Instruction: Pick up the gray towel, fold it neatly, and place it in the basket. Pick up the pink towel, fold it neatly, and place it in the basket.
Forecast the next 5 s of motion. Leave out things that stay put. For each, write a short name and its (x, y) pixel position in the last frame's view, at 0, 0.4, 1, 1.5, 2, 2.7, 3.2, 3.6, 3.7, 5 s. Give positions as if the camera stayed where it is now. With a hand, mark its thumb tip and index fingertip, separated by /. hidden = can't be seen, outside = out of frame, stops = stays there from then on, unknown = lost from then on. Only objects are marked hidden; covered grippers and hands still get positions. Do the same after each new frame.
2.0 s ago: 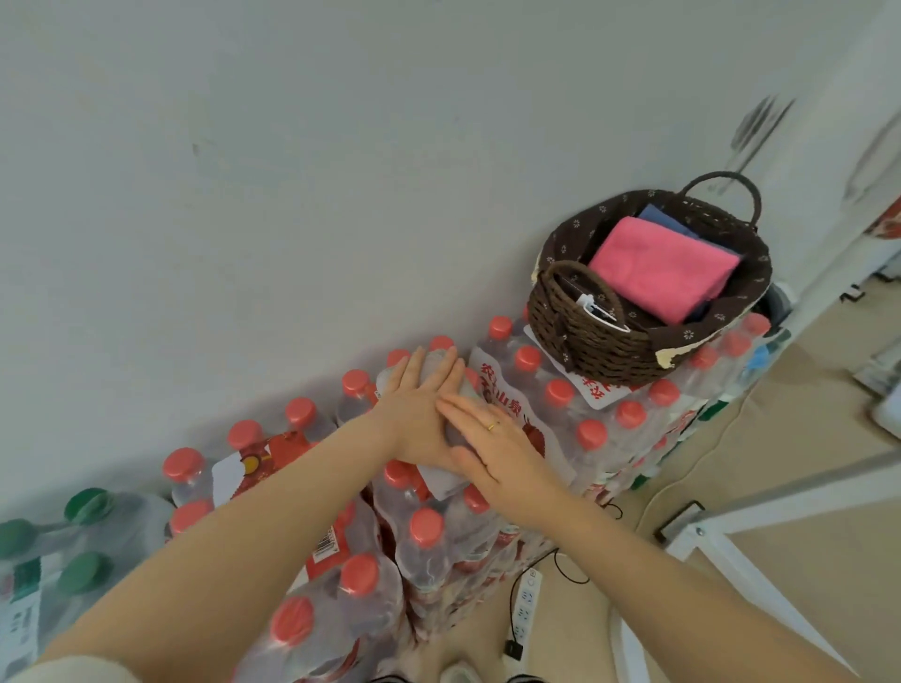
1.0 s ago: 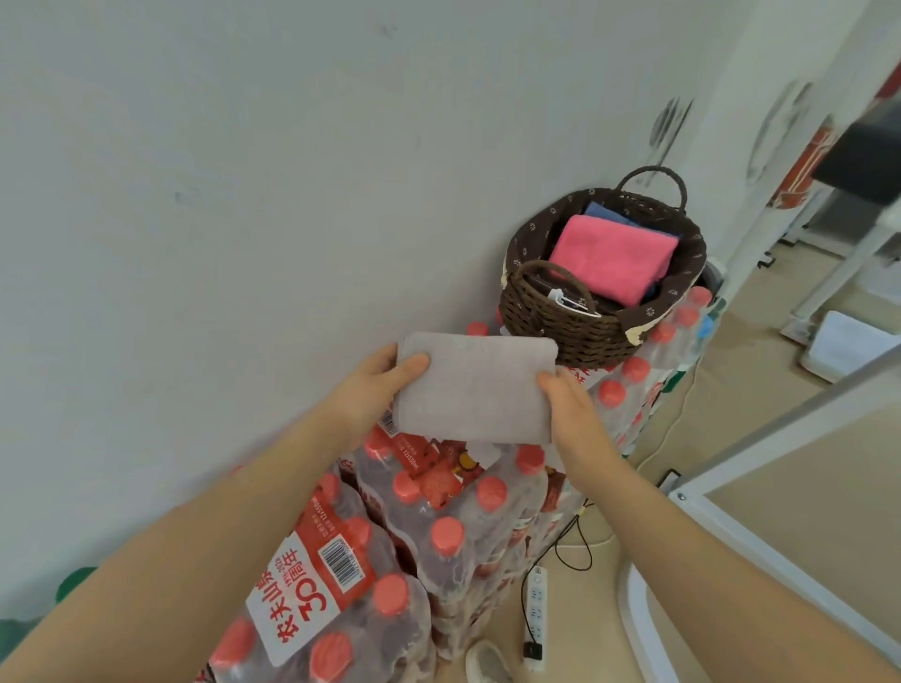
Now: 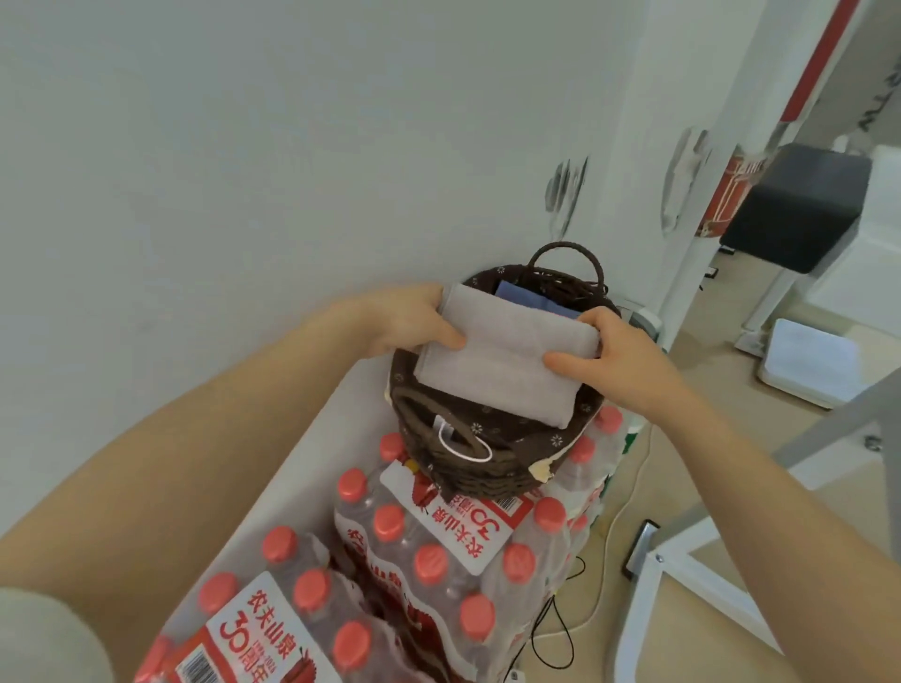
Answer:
gray towel: (504, 355) (516, 376) (509, 374) (506, 365) (508, 365) (513, 371) stops
left hand: (464, 342)/(484, 322) (485, 362)/(464, 339) (486, 359)/(495, 326) (494, 347)/(515, 309) (477, 376)/(494, 275) outside unknown
right hand: (541, 351)/(565, 331) (541, 375)/(573, 358) (532, 411)/(550, 347) (513, 398)/(510, 305) (512, 394)/(526, 303) outside unknown

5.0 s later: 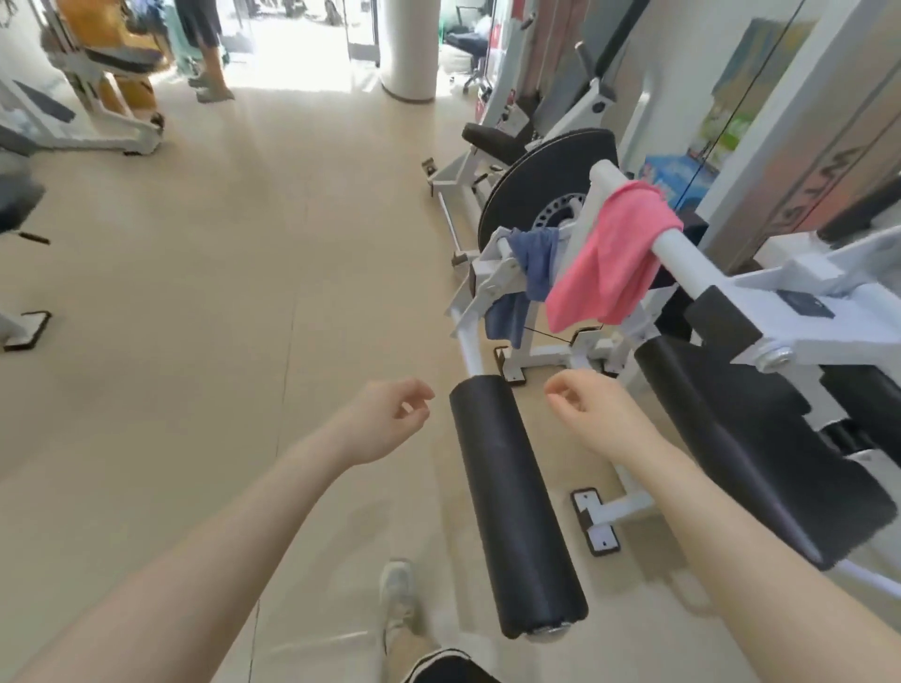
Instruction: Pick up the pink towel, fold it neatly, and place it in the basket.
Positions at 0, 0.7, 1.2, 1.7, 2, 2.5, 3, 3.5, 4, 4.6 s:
pink towel: (612, 256) (612, 256) (613, 267) (588, 291) (576, 400) outside outside hidden hidden hidden
left hand: (423, 405)/(433, 396) (557, 186)/(596, 173) (588, 189)/(630, 172) (559, 223)/(594, 220) (595, 325)/(651, 324) outside unknown
right hand: (549, 392)/(539, 387) (642, 173)/(679, 155) (648, 186)/(650, 174) (586, 239)/(590, 239) (624, 339)/(626, 364) outside unknown

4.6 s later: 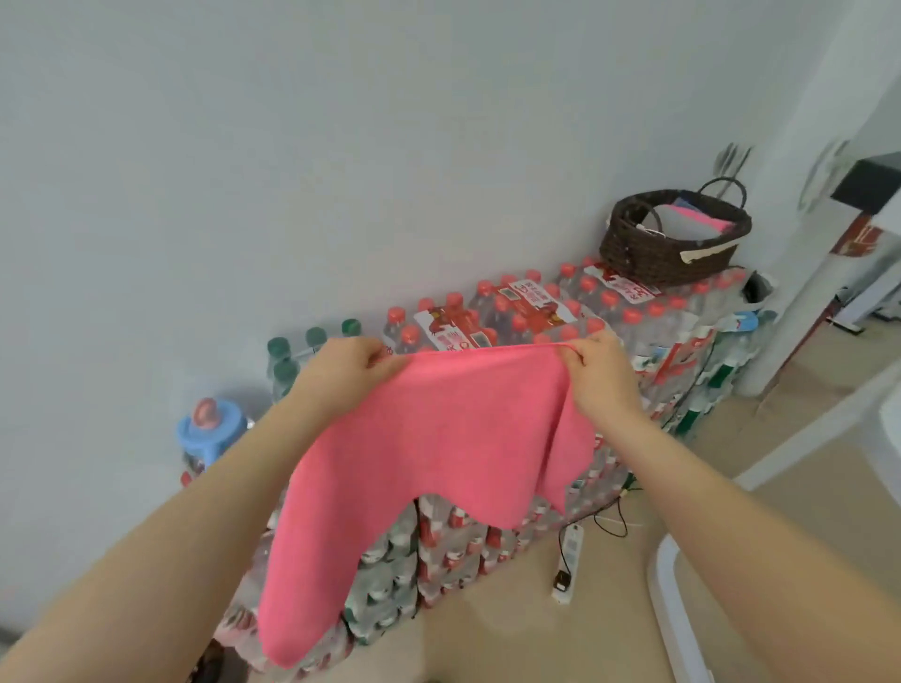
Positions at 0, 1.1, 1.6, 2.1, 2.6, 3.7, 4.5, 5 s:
pink towel: (436, 444) (445, 372) (459, 371) (468, 354) (463, 345) (440, 352) (432, 358) (432, 358)
left hand: (406, 352)/(370, 373) (518, 304)/(510, 293) (511, 292)/(487, 282) (353, 341)/(329, 346) (361, 303)/(365, 318) (276, 301)/(271, 322) (383, 382)/(360, 338) (539, 350)/(519, 317)
right hand: (567, 342)/(552, 362) (538, 281)/(537, 282) (549, 252)/(538, 252) (373, 316)/(350, 311) (379, 314)/(378, 310) (332, 338)/(334, 324) (452, 340)/(450, 322) (574, 330)/(571, 326)

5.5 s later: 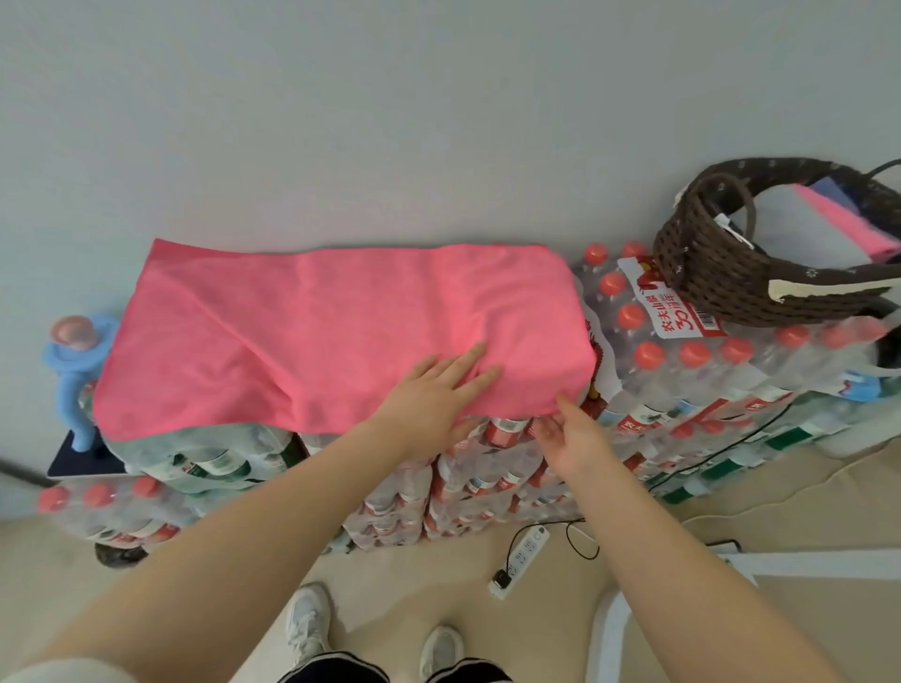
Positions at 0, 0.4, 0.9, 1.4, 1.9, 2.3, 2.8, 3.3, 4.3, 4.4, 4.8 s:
pink towel: (352, 338) (332, 338) (305, 325) (310, 332) (287, 337) (288, 334) (291, 330) (284, 328) (482, 412) (503, 445) (465, 439)
left hand: (482, 415)/(501, 357) (386, 371)/(392, 349) (124, 413)/(83, 389) (119, 417)/(92, 400) (121, 394)/(118, 390) (124, 383)/(132, 369) (140, 361)/(148, 358) (122, 313)/(119, 306) (226, 305)/(225, 288) (289, 380)/(302, 346) (309, 428)/(327, 390)
right hand: (549, 393)/(541, 390) (492, 336)/(487, 333) (183, 365)/(178, 352) (178, 374)/(167, 362) (108, 395)/(113, 384) (150, 397)/(129, 373) (163, 385)/(143, 351) (319, 387)/(311, 357) (829, 322)/(852, 299) (773, 370)/(769, 355) (654, 408)/(650, 418)

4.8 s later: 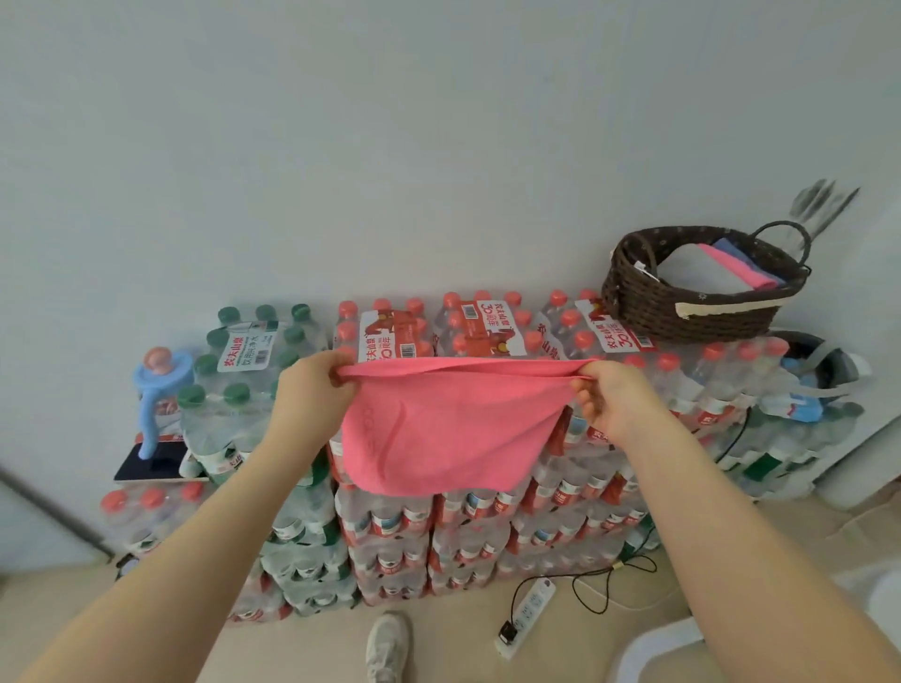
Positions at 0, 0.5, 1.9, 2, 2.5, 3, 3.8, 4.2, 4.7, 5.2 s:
pink towel: (453, 420) (437, 359) (429, 347) stops
left hand: (345, 376)/(356, 356) (358, 292)/(354, 312) (348, 377)/(327, 369) (346, 387)/(323, 385) (371, 402)/(385, 428) (371, 405)/(372, 406) (372, 401)/(384, 395) (373, 403)/(381, 416) (358, 402)/(367, 407) (353, 409)/(371, 411)
right hand: (578, 372)/(571, 373) (519, 302)/(514, 292) (497, 384)/(519, 363) (487, 419)/(511, 371) (545, 387)/(540, 356) (548, 395)/(540, 381) (381, 397)/(379, 391) (389, 398)/(386, 397) (381, 416)/(373, 415) (366, 411)/(366, 413)

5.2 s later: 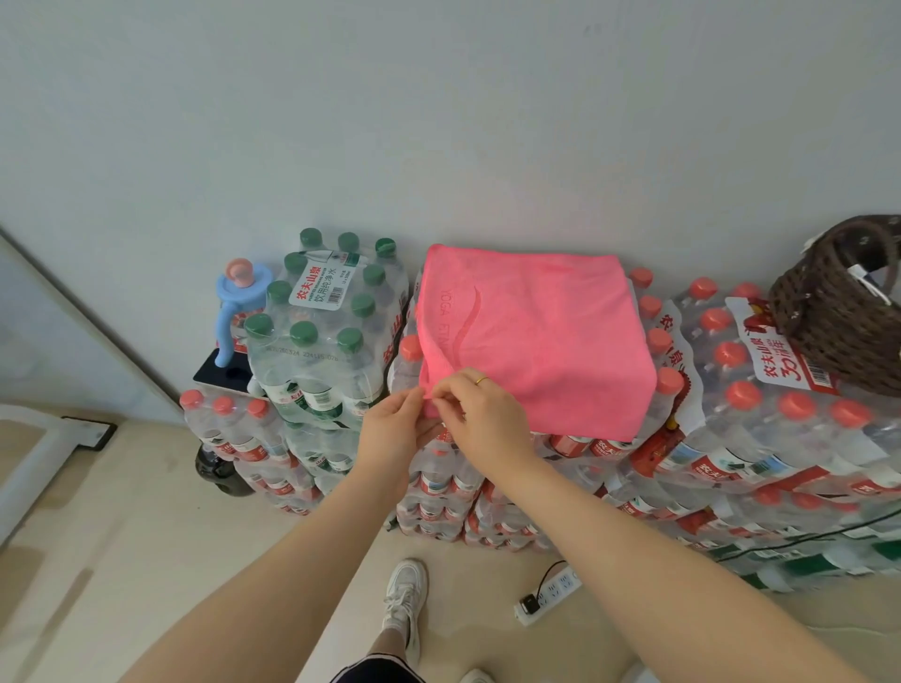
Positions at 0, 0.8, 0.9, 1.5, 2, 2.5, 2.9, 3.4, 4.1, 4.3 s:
pink towel: (532, 339) (538, 330) (538, 331) (596, 234) (624, 93) (552, 325) (553, 343) (555, 316) (542, 315) (541, 319)
left hand: (422, 387)/(442, 395) (445, 348)/(454, 356) (444, 337)/(458, 345) (438, 109)/(439, 137) outside (433, 310)/(436, 310) (422, 386)/(435, 349) (450, 258)/(460, 287) (470, 253)/(461, 267) (466, 256)/(458, 265)
right hand: (436, 397)/(436, 398) (516, 385)/(504, 372) (551, 382)/(537, 370) (778, 193)/(784, 180) (873, 8)/(877, 2) (703, 342)/(693, 309) (686, 401)/(674, 386) (695, 286)/(679, 293) (651, 275)/(646, 289) (652, 285)/(643, 294)

